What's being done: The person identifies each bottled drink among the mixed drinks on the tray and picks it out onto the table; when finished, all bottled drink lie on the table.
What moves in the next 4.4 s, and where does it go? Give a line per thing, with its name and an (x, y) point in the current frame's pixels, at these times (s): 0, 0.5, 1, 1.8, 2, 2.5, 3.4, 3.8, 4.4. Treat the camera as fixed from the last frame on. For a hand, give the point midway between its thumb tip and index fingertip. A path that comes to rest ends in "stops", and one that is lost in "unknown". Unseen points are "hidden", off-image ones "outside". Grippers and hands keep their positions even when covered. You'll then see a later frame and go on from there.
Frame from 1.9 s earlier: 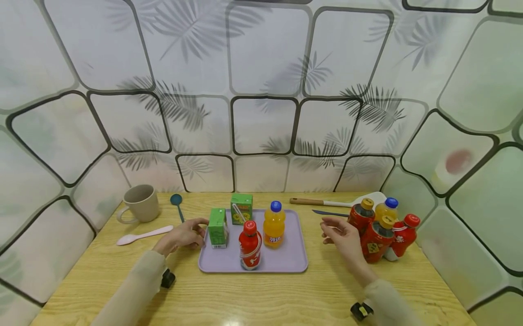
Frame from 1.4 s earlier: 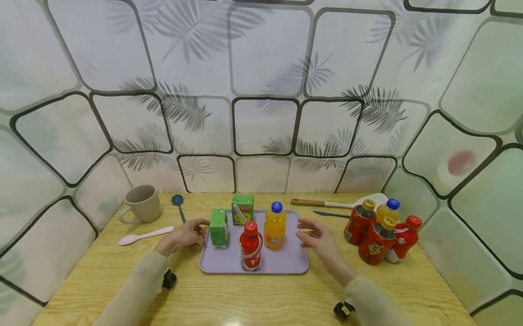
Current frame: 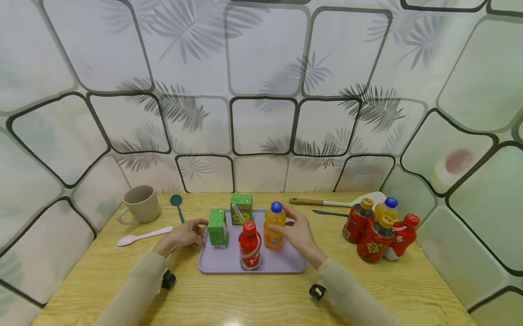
orange soda bottle with blue cap: (275, 226) (286, 225) (301, 220) (316, 222) (320, 223) (331, 223) (338, 222) stops
right hand: (274, 213) (284, 211) (300, 207) (315, 209) (320, 209) (332, 210) (339, 208) (340, 207) (344, 206)

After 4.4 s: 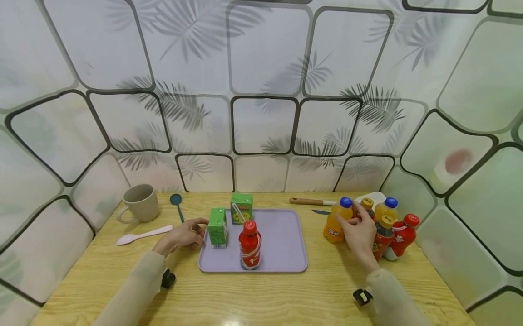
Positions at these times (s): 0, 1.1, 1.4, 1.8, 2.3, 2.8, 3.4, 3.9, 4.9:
red drink bottle with red cap: (250, 245) (250, 245) (250, 245) (250, 245) (250, 245) (250, 246) (264, 239) (285, 234) (314, 234)
right hand: (344, 206) (306, 218) (290, 221) (268, 232) (252, 237) (249, 238) (263, 231) (285, 224) (315, 224)

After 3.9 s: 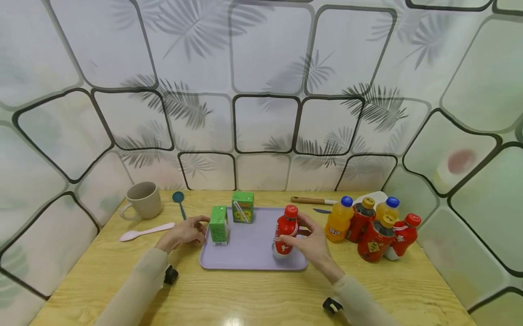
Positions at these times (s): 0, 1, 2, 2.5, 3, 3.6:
red drink bottle with red cap: (286, 233) (315, 232) (340, 235) (349, 235) (354, 235) (355, 235)
right hand: (286, 223) (315, 223) (341, 225) (351, 227) (356, 225) (359, 223)

